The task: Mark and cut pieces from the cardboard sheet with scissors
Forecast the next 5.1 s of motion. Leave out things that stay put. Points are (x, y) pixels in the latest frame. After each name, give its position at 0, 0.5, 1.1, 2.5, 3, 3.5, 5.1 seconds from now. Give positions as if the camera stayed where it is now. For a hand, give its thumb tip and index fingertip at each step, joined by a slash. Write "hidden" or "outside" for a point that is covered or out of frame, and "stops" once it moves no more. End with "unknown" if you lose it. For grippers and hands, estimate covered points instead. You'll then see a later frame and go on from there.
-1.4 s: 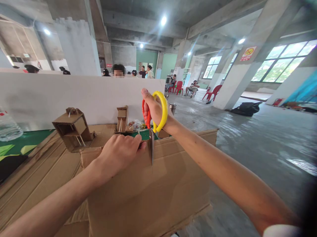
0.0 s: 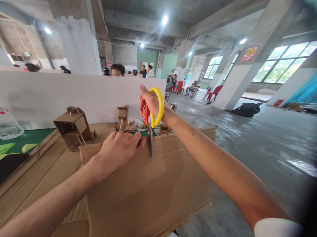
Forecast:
left hand: (142, 140)/(133, 142) (145, 137)/(139, 143) (149, 140)/(140, 143) (153, 144)/(143, 147) (153, 143)/(144, 146) (148, 142)/(142, 146) unknown
right hand: (140, 83)/(141, 107) (141, 83)/(139, 105) (139, 86)/(134, 103) (143, 92)/(145, 110) unknown

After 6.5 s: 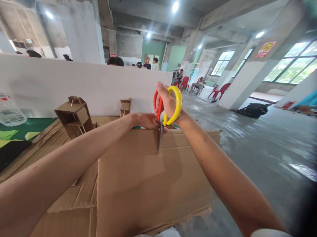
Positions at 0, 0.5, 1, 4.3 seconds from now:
red and yellow scissors: (162, 118) (162, 117) (163, 117) (156, 117)
left hand: (165, 133)/(162, 132) (167, 134)/(157, 132) (168, 134)/(158, 133) (163, 133)/(155, 132)
right hand: (157, 80)/(159, 99) (160, 79)/(158, 98) (162, 78)/(158, 99) (147, 83)/(151, 102)

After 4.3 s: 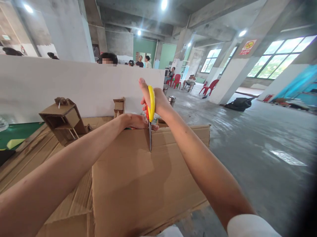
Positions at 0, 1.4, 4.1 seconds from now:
red and yellow scissors: (150, 117) (150, 123) (148, 125)
left hand: (158, 132)/(150, 131) (148, 131)/(141, 133) (150, 133)/(154, 118)
right hand: (139, 82)/(144, 102) (142, 97)/(144, 112) (149, 97)/(147, 103)

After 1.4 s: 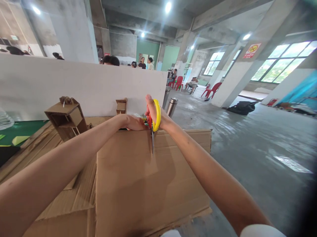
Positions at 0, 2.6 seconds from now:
left hand: (150, 132)/(143, 134) (153, 134)/(157, 119)
right hand: (146, 98)/(147, 113) (153, 98)/(151, 104)

